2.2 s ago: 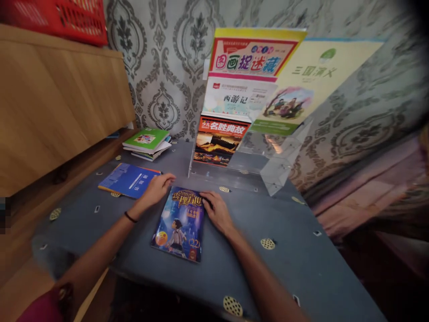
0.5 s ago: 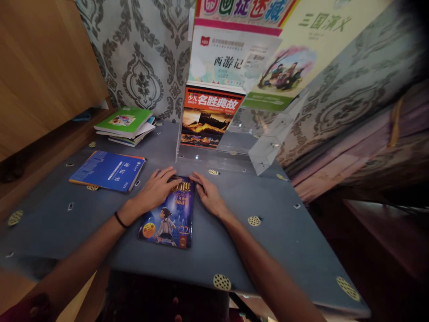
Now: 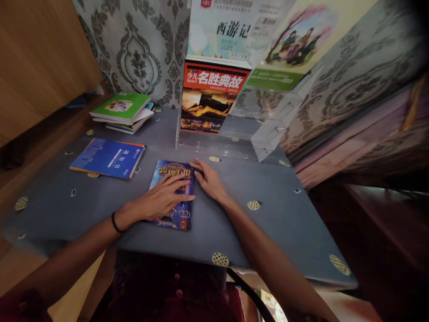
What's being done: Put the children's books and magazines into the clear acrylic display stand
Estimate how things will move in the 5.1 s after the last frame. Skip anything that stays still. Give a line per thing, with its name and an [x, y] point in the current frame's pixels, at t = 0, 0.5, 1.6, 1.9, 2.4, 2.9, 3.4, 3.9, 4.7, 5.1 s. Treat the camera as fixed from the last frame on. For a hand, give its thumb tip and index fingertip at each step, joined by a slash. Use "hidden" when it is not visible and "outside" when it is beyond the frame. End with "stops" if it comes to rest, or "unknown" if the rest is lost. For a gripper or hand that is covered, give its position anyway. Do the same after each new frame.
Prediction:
dark blue Charlie IX children's book: [171, 192] [171, 192] [171, 192] [169, 194] [170, 192] [172, 194] [171, 193] [171, 193] [203, 155] [181, 186]
left hand: [178, 200]/[194, 200] [175, 220]/[192, 220] [153, 178]/[159, 167] [153, 178]/[160, 166] [154, 173]/[154, 161] [158, 177]/[164, 170] [159, 178]/[163, 169] [159, 177]/[163, 166] [177, 182]/[202, 155] [171, 210]/[196, 202]
right hand: [195, 172]/[190, 158] [194, 172]/[190, 159] [187, 177]/[187, 162] [184, 182]/[186, 164] [185, 182]/[186, 163] [185, 182]/[185, 164] [185, 181]/[185, 164] [185, 182]/[184, 164] [239, 147]/[220, 129] [215, 156]/[209, 152]

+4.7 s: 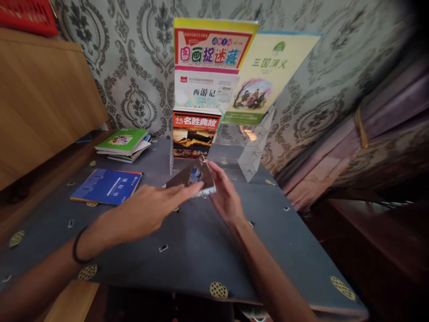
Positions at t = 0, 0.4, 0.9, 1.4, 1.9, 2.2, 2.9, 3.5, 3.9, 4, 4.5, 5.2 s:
dark blue Charlie IX children's book: [190, 181] [176, 210] [175, 210] stops
left hand: [169, 206]/[189, 182] [167, 236]/[190, 226] [156, 194]/[166, 188] [157, 186]/[164, 186] [156, 178]/[162, 175] [155, 176]/[161, 174] [158, 186]/[162, 178] [160, 190]/[166, 184] [185, 204]/[194, 199] [190, 213]/[199, 206] [179, 225]/[190, 215] [160, 194]/[162, 188]
right hand: [220, 173]/[205, 158] [204, 181]/[199, 177] [191, 196]/[184, 196] [140, 239]/[132, 232] [141, 224]/[136, 211] [147, 209]/[145, 196] [161, 209]/[163, 193] [203, 205]/[194, 193] [204, 204]/[196, 191] [204, 203]/[197, 190] [198, 211]/[195, 192] [187, 233]/[182, 206]

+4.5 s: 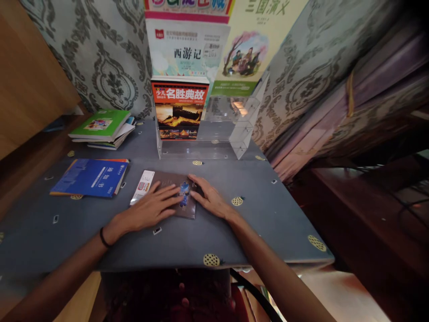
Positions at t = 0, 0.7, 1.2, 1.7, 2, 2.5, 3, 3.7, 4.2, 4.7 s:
left hand: [172, 208]/[182, 197] [150, 180]/[152, 173] [149, 179]/[152, 173] [149, 179]/[156, 172] [149, 181]/[162, 173] [169, 180]/[179, 173] [162, 184]/[168, 176] [134, 187]/[143, 181] [129, 186]/[143, 181] [136, 186]/[143, 180]
right hand: [189, 193]/[186, 174] [180, 215]/[174, 189] [157, 208]/[162, 185] [181, 191]/[183, 176] [180, 191]/[183, 176] [181, 192]/[182, 175] [181, 192]/[183, 176] [150, 220]/[139, 213] [139, 203]/[132, 198] [160, 187]/[162, 174]

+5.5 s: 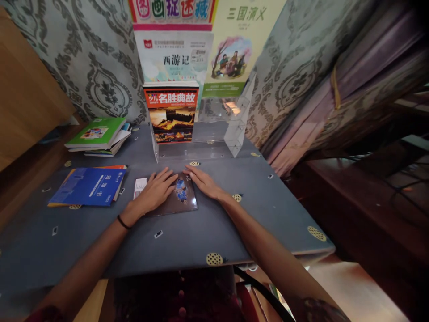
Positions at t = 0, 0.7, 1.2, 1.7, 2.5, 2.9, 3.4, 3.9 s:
dark blue Charlie IX children's book: [165, 193] [165, 193] [161, 187] [157, 174] [152, 172] [154, 173] stops
left hand: [173, 186]/[177, 177] [172, 211]/[178, 196] [155, 196]/[163, 193] [132, 174]/[139, 179] [125, 165]/[136, 176] [144, 174]/[147, 169] stops
right hand: [190, 173]/[182, 165] [186, 179]/[180, 172] [190, 172]/[180, 172] [171, 183]/[169, 172] [165, 184]/[168, 182] [167, 188]/[167, 183] [167, 189]/[167, 183] [165, 188]/[165, 178]

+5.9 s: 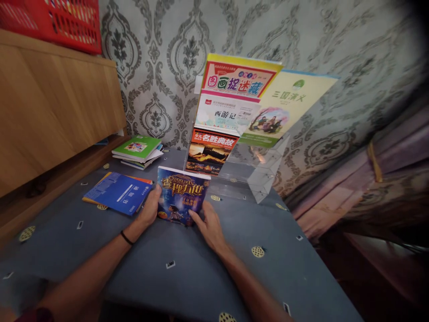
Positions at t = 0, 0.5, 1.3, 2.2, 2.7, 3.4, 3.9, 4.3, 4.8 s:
dark blue Charlie IX children's book: [181, 197] [180, 201] [192, 196] [189, 201] [190, 201] [191, 201] [190, 200] [190, 198] [194, 192]
left hand: [160, 183]/[169, 187] [162, 177]/[165, 183] [182, 188]/[184, 188] [187, 209]/[187, 199] [188, 212]/[189, 198] [189, 210]/[190, 198] [188, 211]/[189, 198] [179, 201]/[178, 200] [185, 194]/[177, 193]
right hand: [191, 209]/[191, 206] [204, 183]/[197, 187] [223, 171]/[212, 174] [200, 207]/[198, 199] [198, 210]/[199, 199] [204, 206]/[199, 202] [205, 206]/[198, 201] [206, 205]/[201, 205] [209, 199]/[205, 202]

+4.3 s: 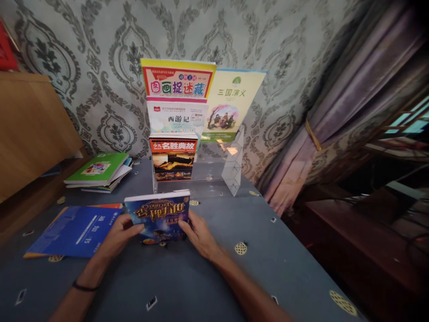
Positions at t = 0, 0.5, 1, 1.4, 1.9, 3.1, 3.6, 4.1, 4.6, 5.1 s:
dark blue Charlie IX children's book: [160, 217] [160, 211] [166, 205] [172, 166] [181, 155] [174, 172] [174, 179] stops
left hand: [146, 225]/[148, 223] [148, 217]/[143, 217] [154, 201]/[155, 195] [155, 163]/[160, 162] [154, 152]/[159, 155] [159, 170]/[162, 167] [158, 175]/[156, 177] [157, 172]/[154, 173] [156, 172]/[154, 173] [157, 172]/[155, 167]
right hand: [177, 220]/[174, 221] [178, 214]/[176, 217] [184, 207]/[181, 204] [191, 171]/[187, 162] [194, 165]/[190, 155] [186, 175]/[186, 172] [187, 178]/[188, 172] [187, 180]/[189, 179] stops

